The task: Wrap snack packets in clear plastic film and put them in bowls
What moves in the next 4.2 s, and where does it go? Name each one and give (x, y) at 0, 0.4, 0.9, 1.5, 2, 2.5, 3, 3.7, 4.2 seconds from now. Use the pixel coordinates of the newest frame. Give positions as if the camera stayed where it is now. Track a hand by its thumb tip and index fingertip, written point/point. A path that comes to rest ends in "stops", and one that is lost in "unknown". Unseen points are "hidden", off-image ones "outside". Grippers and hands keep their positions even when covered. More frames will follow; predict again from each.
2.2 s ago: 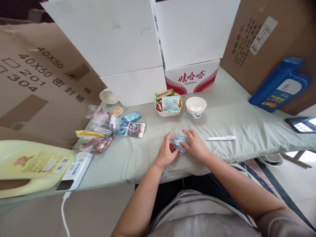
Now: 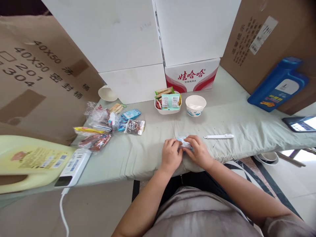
blue snack packets: (184, 142) (180, 146) (177, 140) (180, 145) (176, 148) (178, 149) (183, 148) (179, 143) (174, 145)
clear plastic film sheet: (183, 142) (169, 146) (172, 141) (177, 144) (174, 147) (174, 149) (178, 148) (168, 147) (173, 146)
left hand: (180, 147)/(183, 145) (158, 143)/(154, 145) (166, 142)/(168, 137) (168, 146)/(171, 145) (168, 142)/(169, 143) (166, 143)/(166, 144) (171, 149)/(172, 154) (150, 149)/(151, 149) (164, 145)/(170, 140)
right hand: (186, 147)/(184, 141) (189, 144)/(188, 145) (186, 141)/(183, 138) (188, 140)/(186, 141) (179, 151)/(179, 146) (184, 144)/(184, 147) (188, 136)/(190, 139) (189, 142)/(187, 140) (178, 141)/(174, 139)

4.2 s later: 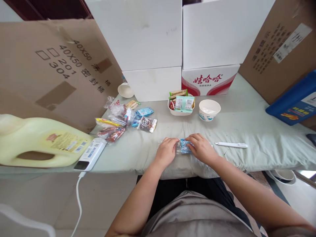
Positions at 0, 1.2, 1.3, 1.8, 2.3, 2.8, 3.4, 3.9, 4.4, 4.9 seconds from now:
blue snack packets: (184, 146) (196, 148) (193, 147) (188, 149) (190, 150) (194, 145) (193, 147) (189, 146) (195, 150) (189, 148)
clear plastic film sheet: (183, 147) (181, 149) (181, 150) (179, 156) (186, 160) (190, 155) (188, 154) (184, 154) (190, 153) (190, 152)
left hand: (174, 145)/(181, 141) (198, 155)/(198, 155) (197, 157)/(198, 159) (188, 165)/(192, 163) (183, 169)/(188, 169) (185, 153)/(185, 154) (180, 151)/(180, 155) (176, 152)/(176, 156) (175, 170)/(174, 174) (172, 154)/(171, 156)
right hand: (188, 143)/(185, 141) (203, 168)/(200, 169) (203, 157)/(197, 155) (194, 155)/(196, 157) (198, 147)/(198, 149) (199, 144)/(197, 146) (201, 145)/(199, 146) (189, 146)/(184, 143) (197, 130)/(194, 128) (187, 146)/(188, 135)

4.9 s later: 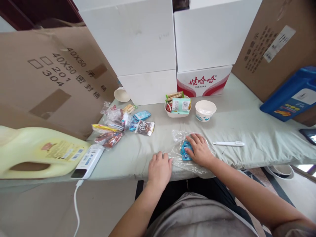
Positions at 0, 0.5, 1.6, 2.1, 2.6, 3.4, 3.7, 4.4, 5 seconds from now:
blue snack packets: (188, 149) (190, 141) (202, 144) (199, 112) (183, 95) (186, 96) stops
clear plastic film sheet: (188, 154) (195, 144) (195, 144) (195, 144) (195, 144) (188, 145) (178, 153) (182, 152) (186, 155)
left hand: (171, 157)/(169, 159) (183, 161)/(176, 145) (184, 151)/(180, 139) (182, 152)/(180, 140) (183, 152)/(181, 140) (181, 151)/(176, 142) (168, 139)/(164, 133) (180, 154)/(175, 138) (176, 172)/(176, 149)
right hand: (186, 148)/(186, 137) (197, 130)/(198, 122) (203, 145)/(198, 131) (198, 110)/(197, 106) (178, 95)/(180, 93) (193, 128)/(190, 129) (192, 151)/(190, 146) (189, 145)/(191, 132) (186, 146)/(187, 131)

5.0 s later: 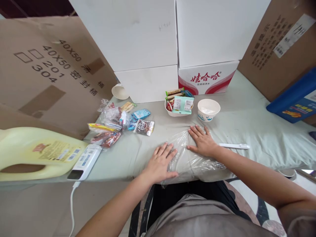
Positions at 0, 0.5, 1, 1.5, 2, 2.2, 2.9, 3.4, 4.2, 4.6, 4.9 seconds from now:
clear plastic film sheet: (187, 157) (178, 156) (183, 162) (181, 158) (186, 159) (184, 155) (186, 158) (178, 166) (180, 161) (181, 158) (185, 158)
left hand: (176, 174)/(176, 150) (163, 140)/(169, 141) (165, 137)/(163, 137) (165, 126)/(166, 125) (175, 144)/(175, 134) (168, 144)/(169, 137) (159, 170)/(161, 170) (154, 175)/(155, 180) (154, 157)/(156, 156) (185, 162)/(184, 151) (194, 171)/(189, 152)
right hand: (187, 147)/(189, 131) (178, 181)/(167, 164) (169, 188)/(159, 165) (173, 194)/(159, 178) (190, 144)/(195, 128) (201, 144)/(201, 131) (220, 165)/(214, 165) (195, 140)/(194, 141) (201, 139)/(204, 141) (201, 139)/(204, 140) (189, 151)/(187, 143)

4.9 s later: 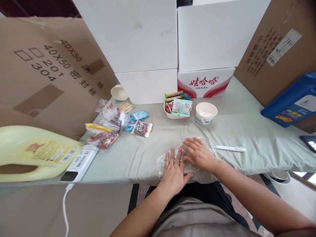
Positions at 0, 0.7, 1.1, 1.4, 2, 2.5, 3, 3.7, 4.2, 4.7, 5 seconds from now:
clear plastic film sheet: (183, 160) (183, 163) (183, 157) (183, 155) (187, 163) (188, 161) (182, 150) (183, 145) (187, 152) (185, 144) (186, 145)
left hand: (191, 173)/(187, 154) (163, 182)/(169, 178) (159, 158)/(160, 155) (159, 149)/(157, 146) (174, 156)/(172, 149) (187, 163)/(188, 151) (177, 156)/(179, 142) (181, 146)/(184, 144) (184, 151)/(187, 144) (179, 150)/(184, 136) (179, 149)/(185, 144)
right hand: (186, 153)/(185, 145) (206, 175)/(200, 163) (207, 155)/(205, 154) (205, 150)/(207, 146) (213, 179)/(202, 173) (198, 181)/(190, 185) (178, 139)/(176, 138) (184, 141)/(179, 136) (195, 159)/(188, 158) (188, 140)/(188, 139) (190, 142)/(183, 139)

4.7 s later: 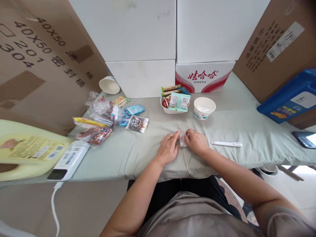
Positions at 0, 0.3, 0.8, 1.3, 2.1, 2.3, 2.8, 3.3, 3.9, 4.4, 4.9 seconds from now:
clear plastic film sheet: (182, 140) (184, 140) (201, 109) (201, 107) (205, 108) stops
film-wrapped brown snack packet: (138, 124) (138, 124) (138, 124) (138, 124) (161, 130) (179, 147) (186, 156) (184, 155) (183, 155) (182, 157) (187, 154)
white pen-shaped knife: (227, 144) (227, 144) (227, 144) (227, 144) (219, 146) (218, 144) (209, 151) (226, 146) stops
left hand: (176, 145)/(181, 132) (176, 145)/(182, 139) (175, 143)/(179, 142) (174, 142)/(178, 141) (159, 137)/(157, 128) (167, 148)/(174, 143) (182, 166)/(181, 154) (178, 155)/(179, 157) (181, 158)/(181, 157) (186, 164)/(180, 155) (184, 158)/(185, 152)
right hand: (185, 135)/(186, 134) (187, 138)/(181, 135) (202, 109)/(197, 106) (200, 108)/(199, 106) (219, 146)/(215, 143) (217, 144)/(213, 139) (208, 151)/(202, 149) (187, 163)/(186, 155) (188, 157)/(185, 156) (183, 159)/(181, 157) (215, 156)/(213, 152)

